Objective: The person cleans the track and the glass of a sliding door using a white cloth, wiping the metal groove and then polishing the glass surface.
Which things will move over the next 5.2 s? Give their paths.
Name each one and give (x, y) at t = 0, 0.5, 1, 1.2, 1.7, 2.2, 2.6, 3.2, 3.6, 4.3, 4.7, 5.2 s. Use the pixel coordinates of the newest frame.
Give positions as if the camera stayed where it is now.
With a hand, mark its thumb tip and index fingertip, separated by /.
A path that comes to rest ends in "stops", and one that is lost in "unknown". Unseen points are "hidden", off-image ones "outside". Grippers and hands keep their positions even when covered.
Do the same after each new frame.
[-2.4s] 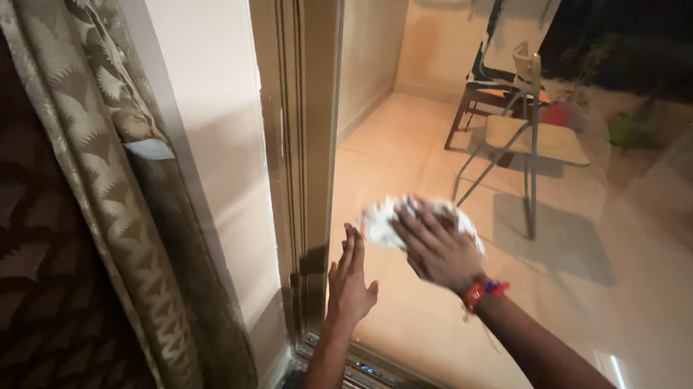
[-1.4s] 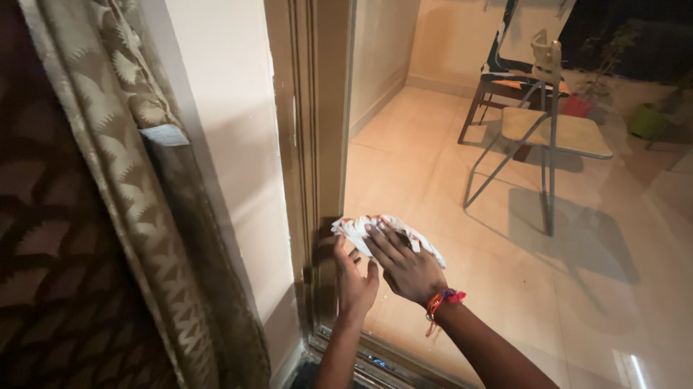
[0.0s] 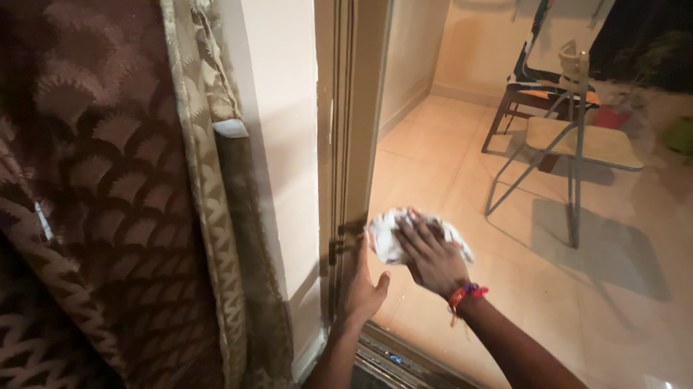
white cloth with orange stripes: (414, 233) (401, 234) (391, 240) (392, 226) (388, 268) (394, 248) (388, 275) (378, 299) (387, 302) (401, 278) (390, 291) (414, 272)
left hand: (388, 274)/(361, 231) (402, 283)/(379, 240) (400, 269)/(376, 235) (401, 253)/(374, 225) (407, 287)/(372, 264) (416, 264)/(380, 239) (407, 291)/(372, 266) (396, 307)/(365, 288) (405, 304)/(375, 292) (423, 293)/(388, 269) (389, 303)/(374, 286) (398, 289)/(391, 270)
right hand: (409, 258)/(397, 227) (391, 261)/(385, 230) (388, 266)/(381, 237) (381, 250)/(375, 221) (389, 293)/(375, 265) (388, 266)/(384, 236) (385, 293)/(376, 267) (380, 317)/(380, 297) (392, 324)/(384, 304) (401, 299)/(391, 272) (387, 313)/(381, 288) (422, 293)/(419, 267)

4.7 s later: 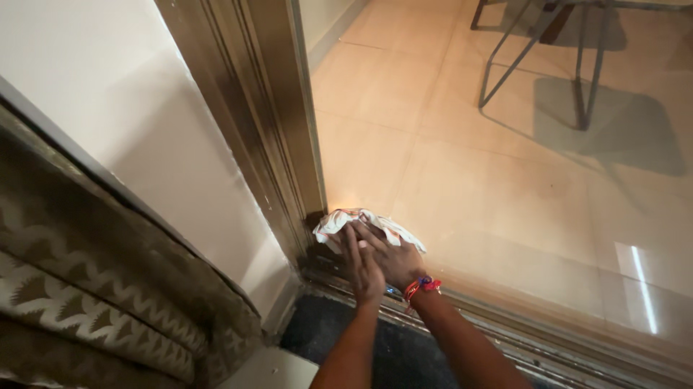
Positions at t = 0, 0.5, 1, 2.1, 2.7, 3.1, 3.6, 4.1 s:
white cloth with orange stripes: (364, 229) (386, 205) (374, 217) (373, 234) (388, 245) (388, 237) (388, 269) (450, 295)
left hand: (364, 242)/(345, 225) (371, 226)/(360, 206) (363, 242)/(351, 223) (364, 255)/(359, 226) (372, 264)/(364, 225) (371, 249)/(373, 227) (373, 272)/(368, 258) (432, 322)/(434, 288)
right hand: (363, 254)/(352, 227) (398, 228)/(390, 199) (388, 245)/(366, 215) (374, 257)/(361, 228) (415, 268)/(396, 236) (399, 256)/(384, 222) (409, 284)/(393, 255) (488, 310)/(478, 285)

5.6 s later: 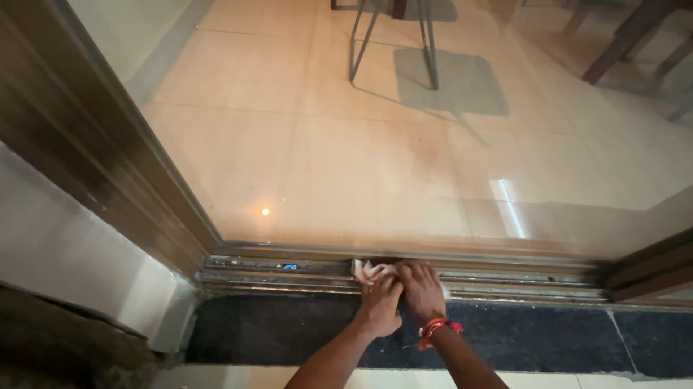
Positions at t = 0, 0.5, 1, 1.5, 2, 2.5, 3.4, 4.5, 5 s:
white cloth with orange stripes: (381, 273) (412, 279) (377, 274) (417, 272) (375, 275) (405, 273) (440, 278) (470, 274) (363, 257)
left hand: (397, 313)/(401, 283) (342, 303)/(342, 269) (348, 316)/(349, 276) (351, 319)/(351, 275) (349, 320)/(351, 274) (350, 318)/(353, 273) (348, 318)/(354, 277) (348, 321)/(351, 283) (345, 330)/(349, 285)
right hand: (404, 281)/(398, 266) (430, 280)/(433, 271) (375, 292)/(368, 270) (416, 288)/(419, 273) (365, 312)/(361, 283) (399, 274)/(421, 257) (452, 282)/(460, 271) (468, 275)/(484, 262) (364, 264)/(381, 258)

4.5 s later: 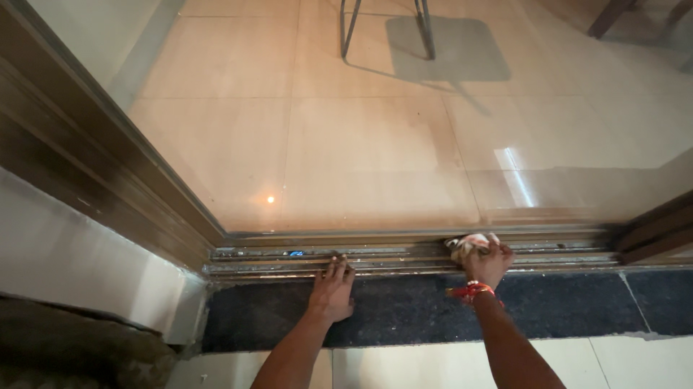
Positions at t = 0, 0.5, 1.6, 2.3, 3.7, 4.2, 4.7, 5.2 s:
white cloth with orange stripes: (471, 247) (362, 240) (356, 240) (477, 238) (483, 238) (381, 240) (496, 231) (424, 232)
left hand: (351, 304)/(351, 267) (349, 313)/(349, 268) (347, 310)/(349, 270) (350, 306)/(351, 269) (349, 304)/(351, 271) (351, 310)/(352, 274) (355, 299)/(359, 268) (397, 288)/(412, 251)
right hand: (469, 249)/(485, 235) (362, 247)/(380, 238) (350, 248)/(359, 231) (477, 242)/(486, 242) (497, 229)/(497, 227) (386, 246)/(396, 244) (503, 232)/(513, 232) (431, 237)/(441, 234)

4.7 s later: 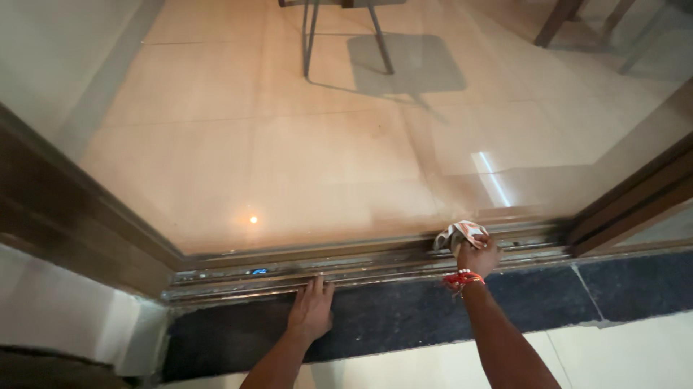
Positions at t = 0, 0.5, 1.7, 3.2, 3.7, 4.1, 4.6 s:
white cloth with orange stripes: (461, 236) (392, 242) (446, 246) (511, 268) (506, 256) (499, 270) (510, 263)
left hand: (327, 315)/(329, 283) (368, 300)/(380, 261) (403, 283)/(412, 246) (424, 276)/(420, 244) (430, 269)/(429, 238) (407, 266)/(401, 239) (452, 261)/(448, 229)
right hand: (468, 236)/(477, 235) (399, 246)/(408, 242) (451, 251)/(466, 247) (510, 261)/(500, 253) (512, 252)/(506, 244) (503, 270)/(498, 263) (523, 254)/(518, 242)

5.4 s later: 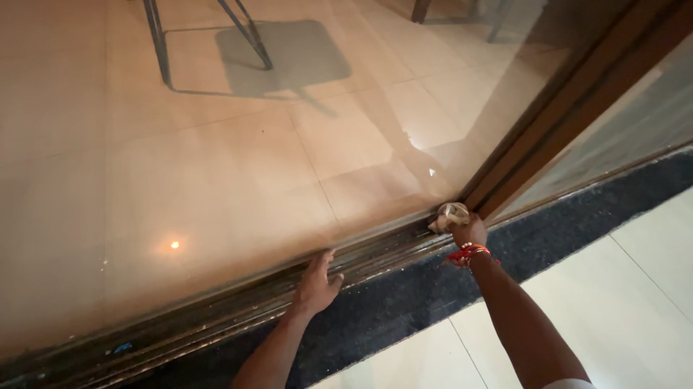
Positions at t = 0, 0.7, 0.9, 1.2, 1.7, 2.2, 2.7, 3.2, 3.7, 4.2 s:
white cloth with orange stripes: (449, 217) (352, 246) (332, 254) (341, 253) (412, 227) (306, 261) (395, 232) (337, 252) (289, 268) (417, 227)
left hand: (341, 275)/(333, 248) (341, 284)/(333, 254) (327, 288)/(314, 253) (324, 287)/(320, 260) (329, 287)/(323, 256) (305, 286)/(292, 257) (314, 294)/(314, 268) (299, 283)/(297, 276) (255, 275)/(252, 278) (302, 263)/(302, 264)
right hand: (449, 219)/(465, 212) (347, 253)/(362, 238) (325, 261)/(339, 243) (344, 251)/(358, 238) (412, 229)/(429, 222) (302, 272)/(311, 259) (398, 227)/(408, 225) (333, 253)/(352, 242) (291, 270)/(307, 257) (415, 227)/(430, 220)

